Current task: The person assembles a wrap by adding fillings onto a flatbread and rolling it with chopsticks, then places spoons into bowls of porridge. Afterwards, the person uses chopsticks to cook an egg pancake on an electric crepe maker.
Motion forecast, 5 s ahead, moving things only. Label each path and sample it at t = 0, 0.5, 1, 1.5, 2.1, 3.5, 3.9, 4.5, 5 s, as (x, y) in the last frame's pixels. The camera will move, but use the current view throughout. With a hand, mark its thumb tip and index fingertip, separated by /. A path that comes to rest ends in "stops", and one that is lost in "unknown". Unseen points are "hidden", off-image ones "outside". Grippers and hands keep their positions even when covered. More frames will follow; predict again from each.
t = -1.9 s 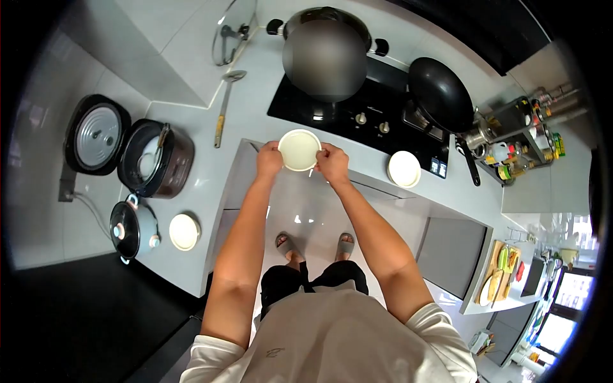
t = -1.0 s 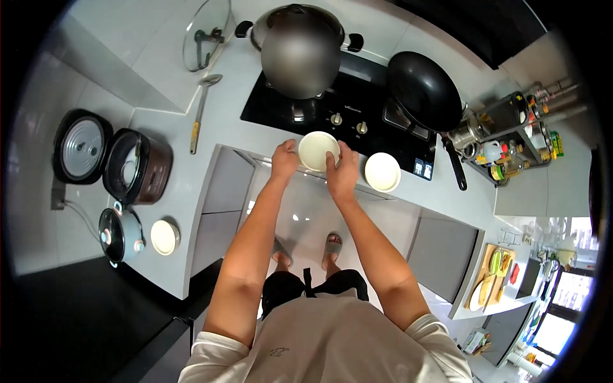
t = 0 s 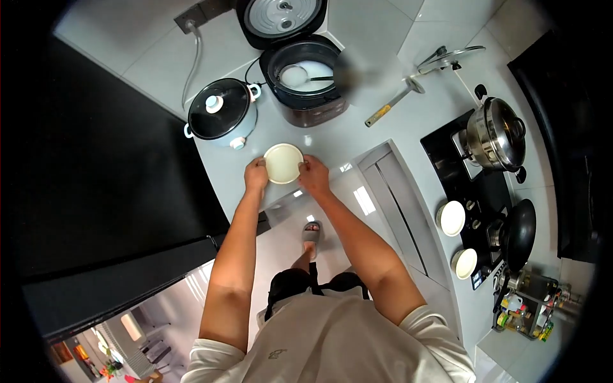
white bowl of porridge: (284, 164) (312, 157) (408, 167) (433, 173) (438, 172) hidden hidden hidden hidden
left hand: (262, 161)/(265, 159) (293, 143)/(299, 152) (405, 145)/(401, 157) (437, 148)/(426, 160) (433, 160)/(437, 151) outside outside outside outside
right hand: (300, 164)/(301, 158) (332, 161)/(330, 154) (421, 180)/(420, 173) (440, 185)/(441, 180) (440, 195)/(448, 189) outside outside outside outside

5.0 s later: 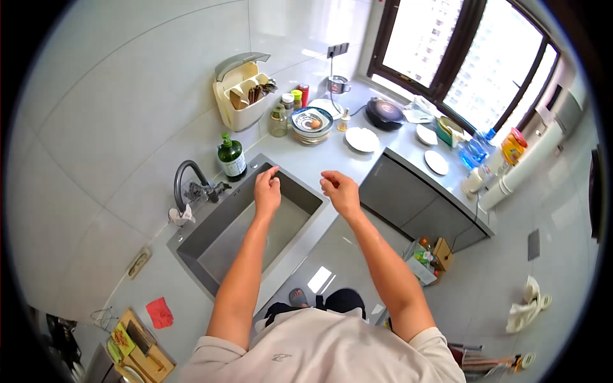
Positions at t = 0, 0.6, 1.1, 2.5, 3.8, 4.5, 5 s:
metal spoon: hidden hidden hidden (269, 83) (266, 69) (277, 95) (277, 100)
metal spoon: hidden hidden hidden (269, 83) (266, 69) (277, 95) (277, 100)
left hand: (276, 179)/(277, 168) (277, 106)/(271, 96) (274, 99)/(265, 90) (279, 94)/(271, 86) (266, 61)/(264, 62) (269, 83)/(271, 89) (270, 88)/(272, 94)
right hand: (323, 180)/(323, 175) (284, 91)/(280, 81) (277, 83)/(273, 78) (286, 74)/(283, 66) (276, 65)/(275, 57) (281, 74)/(281, 73) (276, 66)/(277, 65)

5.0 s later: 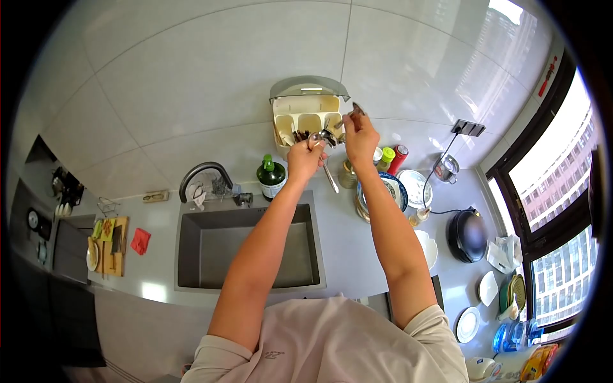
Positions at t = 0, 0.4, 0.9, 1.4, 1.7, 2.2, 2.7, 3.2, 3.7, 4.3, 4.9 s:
metal spoon: hidden (343, 135) (343, 128) (234, 200) (157, 259) (122, 298) (96, 293) (80, 289) (66, 276) (54, 250) (58, 218)
metal spoon: (324, 163) (328, 163) (321, 169) (222, 232) (162, 275) (115, 302) (89, 305) (71, 296) (58, 276) (49, 252) (53, 229)
metal spoon: (324, 163) (328, 163) (321, 168) (220, 233) (160, 276) (113, 303) (88, 306) (71, 296) (58, 276) (49, 252) (53, 230)
left hand: (323, 143)/(323, 150) (326, 144)/(327, 151) (321, 148)/(323, 148) (215, 206)/(221, 213) (152, 255)/(159, 255) (107, 291)/(110, 288) (82, 293)/(88, 294) (70, 297)/(74, 297) (59, 276)/(61, 279) (50, 250)/(50, 253) (52, 232)/(54, 232)
right hand: (345, 117)/(350, 116) (344, 138)/(349, 130) (350, 126)/(353, 115) (229, 201)/(228, 195) (152, 260)/(148, 248) (105, 285)/(106, 283) (80, 290)/(82, 289) (67, 283)/(69, 282) (57, 268)/(59, 266) (51, 255)/(53, 256) (56, 222)/(58, 223)

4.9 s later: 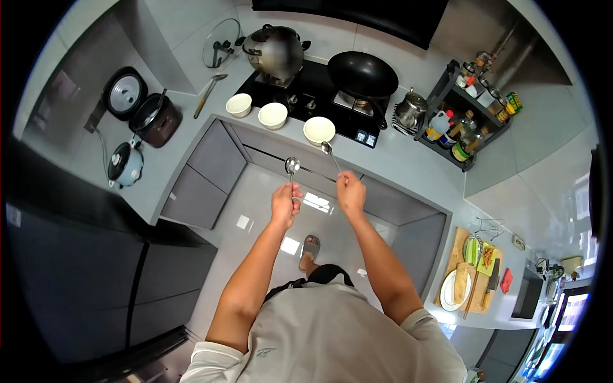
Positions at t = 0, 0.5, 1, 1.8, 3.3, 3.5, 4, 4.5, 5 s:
metal spoon: (333, 158) (327, 136) stops
metal spoon: (292, 178) (286, 150) (285, 134) (268, 123) (258, 118) stops
metal spoon: (291, 178) (285, 146) (275, 129) (246, 120) (236, 110) (234, 111) (235, 111) (224, 111) (224, 111)
left hand: (288, 184)/(296, 187) (283, 154)/(287, 155) (275, 133)/(278, 137) (251, 129)/(248, 129) (232, 116)/(234, 115) (228, 117)/(230, 117) (231, 114)/(229, 111) (235, 102)/(234, 91) (326, 175)/(334, 166)
right hand: (341, 175)/(342, 176) (331, 142)/(334, 146) (288, 140)/(294, 137) (258, 122)/(260, 125) (250, 129)/(249, 128) (241, 129)/(241, 128) (240, 134)/(239, 133) (245, 141)/(245, 140) (329, 199)/(330, 196)

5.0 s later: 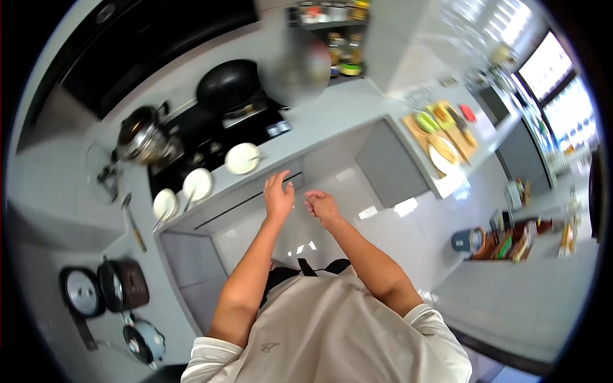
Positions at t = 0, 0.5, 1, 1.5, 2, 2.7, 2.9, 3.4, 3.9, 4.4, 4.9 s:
pair of wooden chopsticks: (455, 145) (455, 145) (455, 145) (455, 145) (455, 145) (458, 140) (460, 141) (479, 125) (505, 110) (522, 114) (534, 116)
left hand: (289, 184)/(288, 172) (430, 193)/(433, 185) (473, 175)/(475, 168) (482, 159)/(481, 152) (471, 149)/(468, 140) (465, 150)/(461, 149) (466, 151)/(463, 150) (480, 126)/(478, 129) (506, 112)/(505, 115) (520, 115)/(520, 117) (532, 116)/(532, 118)
right hand: (307, 198)/(305, 195) (444, 209)/(442, 205) (481, 193)/(479, 191) (488, 165)/(486, 163) (482, 148)/(479, 147) (474, 146)/(471, 147) (478, 147)/(475, 148) (487, 129)/(485, 134) (511, 121)/(509, 123) (527, 122)/(524, 122) (539, 125)/(537, 125)

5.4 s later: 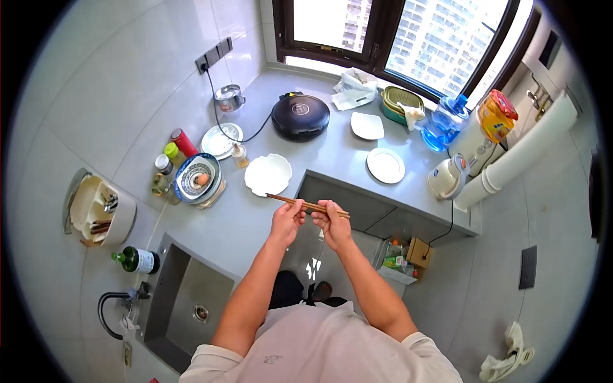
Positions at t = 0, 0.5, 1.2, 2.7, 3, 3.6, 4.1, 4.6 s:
pair of wooden chopsticks: (307, 205) (321, 130) (360, 106) (352, 92) stops
black electric crepe maker lid: (301, 114) (301, 114) (301, 114) (300, 111) (296, 92) (285, 66) (282, 64) (290, 61)
left hand: (298, 201)/(302, 202) (317, 133)/(320, 136) (343, 131)/(344, 131) (277, 114)/(276, 116) (265, 93)/(268, 96) (260, 61)/(260, 66) (268, 61)/(266, 65) (332, 96)/(335, 102)
right hand: (332, 202)/(321, 203) (341, 137)/(333, 136) (356, 129)/(355, 121) (319, 123)/(315, 118) (310, 84)/(315, 81) (292, 41)/(295, 45) (288, 44)/(293, 40) (352, 106)/(346, 103)

